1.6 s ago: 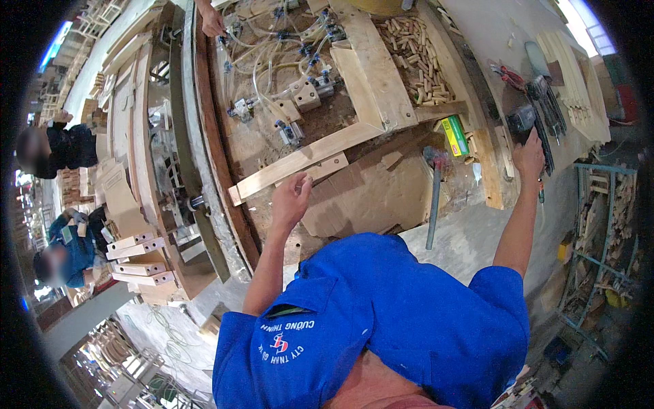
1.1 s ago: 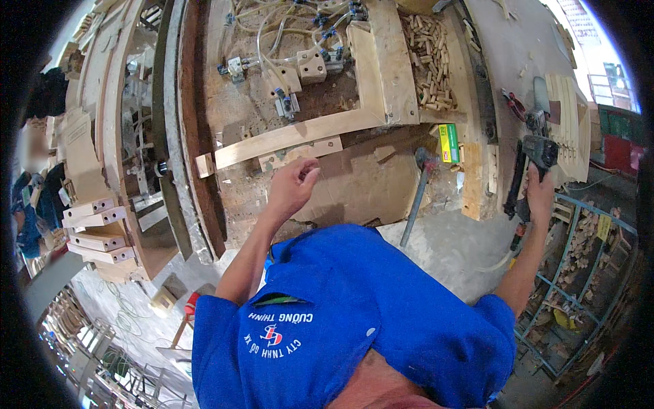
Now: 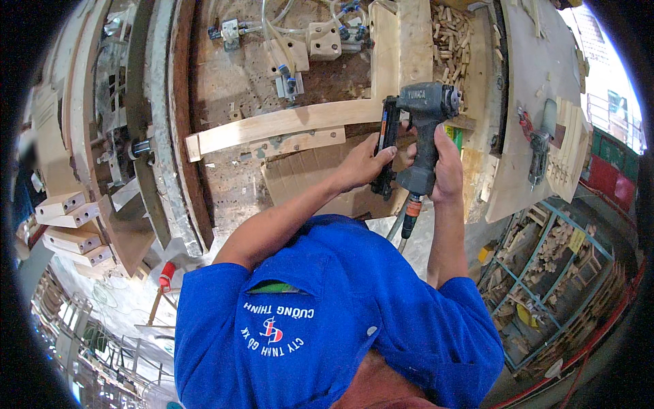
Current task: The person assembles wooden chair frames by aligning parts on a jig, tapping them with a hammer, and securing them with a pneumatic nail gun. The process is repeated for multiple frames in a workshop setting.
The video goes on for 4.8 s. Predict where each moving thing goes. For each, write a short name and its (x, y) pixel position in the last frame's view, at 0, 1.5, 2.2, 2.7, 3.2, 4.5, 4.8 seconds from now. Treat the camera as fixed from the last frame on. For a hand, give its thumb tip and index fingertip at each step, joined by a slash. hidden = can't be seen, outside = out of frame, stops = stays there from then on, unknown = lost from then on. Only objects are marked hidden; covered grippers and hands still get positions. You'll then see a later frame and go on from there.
pneumatic nail gun: (418, 129) (409, 127) (526, 185) (521, 177) (521, 188) stops
L-shaped wooden frame: (342, 112) (342, 112) (342, 112) (342, 112) (325, 111) (331, 114) (343, 118)
hammer with dark handle: (395, 225) (395, 225) (395, 225) (395, 225) (423, 190) (414, 182) (419, 185)
left hand: (394, 149)/(393, 141) (388, 150)/(390, 145) (313, 123)/(315, 116) (233, 28)/(222, 33) (246, 101)/(234, 106) (258, 101)/(244, 108) (250, 97)/(236, 108)
right hand: (441, 127)/(416, 125) (428, 124)/(406, 126) (520, 182)/(519, 183) (515, 178)/(528, 176) (420, 185)/(433, 174) (404, 183)/(423, 172) (410, 184)/(430, 175)

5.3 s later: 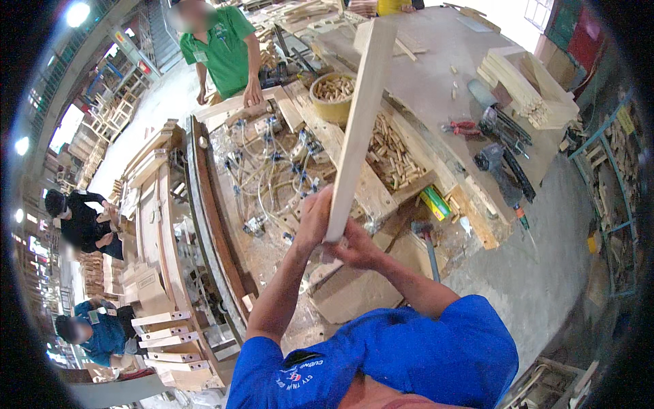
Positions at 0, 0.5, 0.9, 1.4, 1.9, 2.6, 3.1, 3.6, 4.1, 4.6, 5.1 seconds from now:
L-shaped wooden frame: (358, 128) (395, 63) (375, 46) (372, 78) (372, 78) (372, 78) (372, 78) (372, 78) hidden hidden hidden
long wooden rail with drilled end: hidden hidden hidden (175, 371) (182, 367) (277, 331) (345, 298) stops
short wooden rail with drilled end: hidden hidden hidden (173, 361) (179, 358) (265, 325) (349, 285) stops
small bunch of wooden dowels: hidden hidden hidden hidden hidden hidden hidden hidden (392, 157) (390, 259) (382, 270)
left hand: (326, 191)/(340, 199) (290, 235)/(294, 240) (267, 275)/(272, 275) (266, 293)/(268, 292) (176, 366)/(164, 350) (261, 355)/(245, 341) (347, 302)/(341, 286) stops
right hand: (328, 249)/(330, 214) (390, 103)/(402, 99) (366, 74)/(381, 73) (414, 184)/(414, 180) (398, 242)/(400, 233) (422, 266)/(431, 251) (420, 225)/(423, 219) (380, 153)/(379, 141) (386, 156)/(390, 151) (389, 259)/(388, 255) (383, 273)/(384, 270)

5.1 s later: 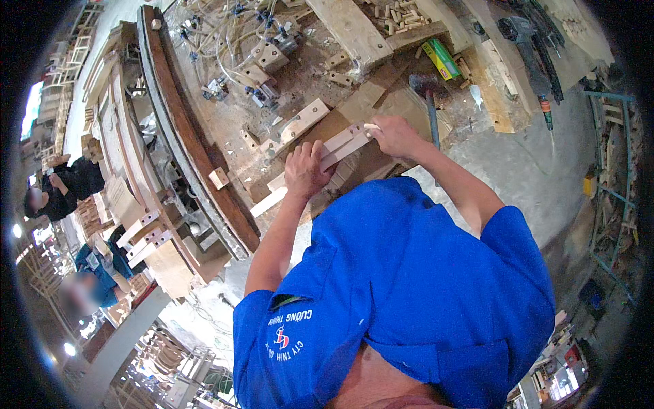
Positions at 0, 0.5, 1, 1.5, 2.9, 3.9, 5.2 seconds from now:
hammer with dark handle: (431, 110) (431, 110) (431, 110) (431, 110) (479, 181) (376, 188) (430, 113)
long wooden rail with drilled end: (325, 164) (326, 163) (325, 165) (326, 164) (308, 171) (298, 182) (316, 161)
short wooden rail with drilled end: (331, 145) (332, 145) (335, 144) (337, 143) (312, 153) (309, 159) (312, 144)
left hand: (331, 166)/(321, 143) (332, 166)/(320, 144) (333, 167)/(321, 145) (330, 168)/(322, 144) (313, 172)/(301, 151) (318, 172)/(304, 153) (318, 173)/(295, 161)
right hand: (372, 133)/(373, 130) (389, 128)/(386, 122) (383, 129)/(383, 129) (385, 120)/(388, 121) (494, 158)/(472, 169) (377, 168)/(378, 172) (399, 123)/(405, 109)

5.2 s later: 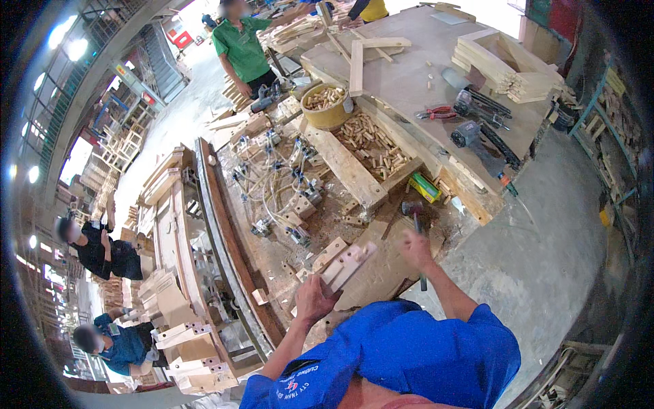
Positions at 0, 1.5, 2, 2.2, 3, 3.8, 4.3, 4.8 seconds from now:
long wooden rail with drilled end: (337, 280) (207, 222) (205, 236) (215, 233) (211, 199) (317, 247) (311, 247) (307, 253)
short wooden rail with drilled end: (333, 268) (269, 155) (266, 170) (267, 181) (276, 155) (325, 184) stops
small bunch of wooden dowels: (369, 248) (219, 186) (212, 201) (222, 205) hidden hidden hidden hidden
left hand: (339, 291)/(322, 282) (238, 247)/(197, 212) (230, 266)/(181, 227) (233, 270)/(183, 228) (213, 232)/(178, 189) (308, 273)/(298, 255) (301, 270)/(293, 250) (282, 286)/(274, 268)
right hand: (398, 246)/(401, 234) (280, 197)/(258, 147) (291, 198)/(260, 157) (294, 206)/(267, 174) (269, 206)/(273, 156) (336, 227)/(341, 228) (329, 249)/(333, 239) (345, 249)/(330, 219)

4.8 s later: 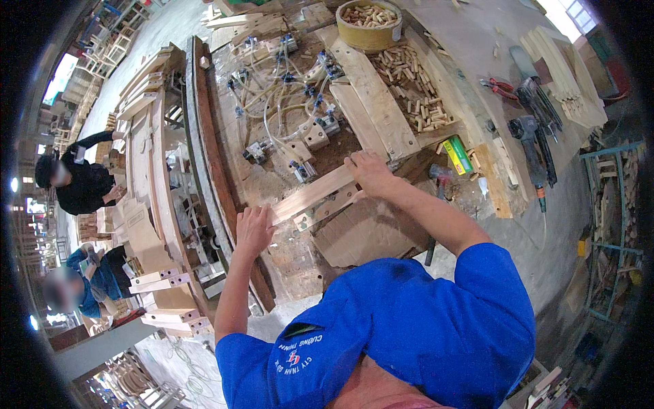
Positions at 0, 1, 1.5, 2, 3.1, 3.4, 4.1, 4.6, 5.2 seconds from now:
left hand: (275, 228)/(268, 205) (275, 224)/(276, 212) (257, 161)/(246, 165) (257, 151)/(254, 154) (312, 257)/(310, 252) (335, 270)/(329, 263) (351, 351)/(344, 346) (371, 370)/(352, 360) (375, 367)/(357, 354)
right hand: (356, 197)/(347, 159) (356, 199)/(342, 169) (359, 201)/(345, 167) (359, 200)/(346, 167) (417, 218)/(428, 192) (422, 207)/(441, 185) (427, 187)/(446, 173) stops

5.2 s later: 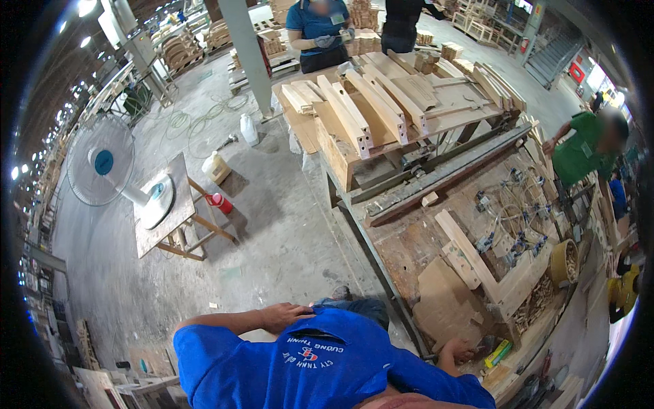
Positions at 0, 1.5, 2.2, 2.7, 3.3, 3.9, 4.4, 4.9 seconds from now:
left hand: (296, 335)/(319, 316) (296, 332)/(322, 315) (299, 324)/(321, 314) (302, 322)/(321, 312) (310, 311)/(327, 300) (317, 297)/(335, 286) (332, 280)/(349, 269) (345, 279)/(362, 269)

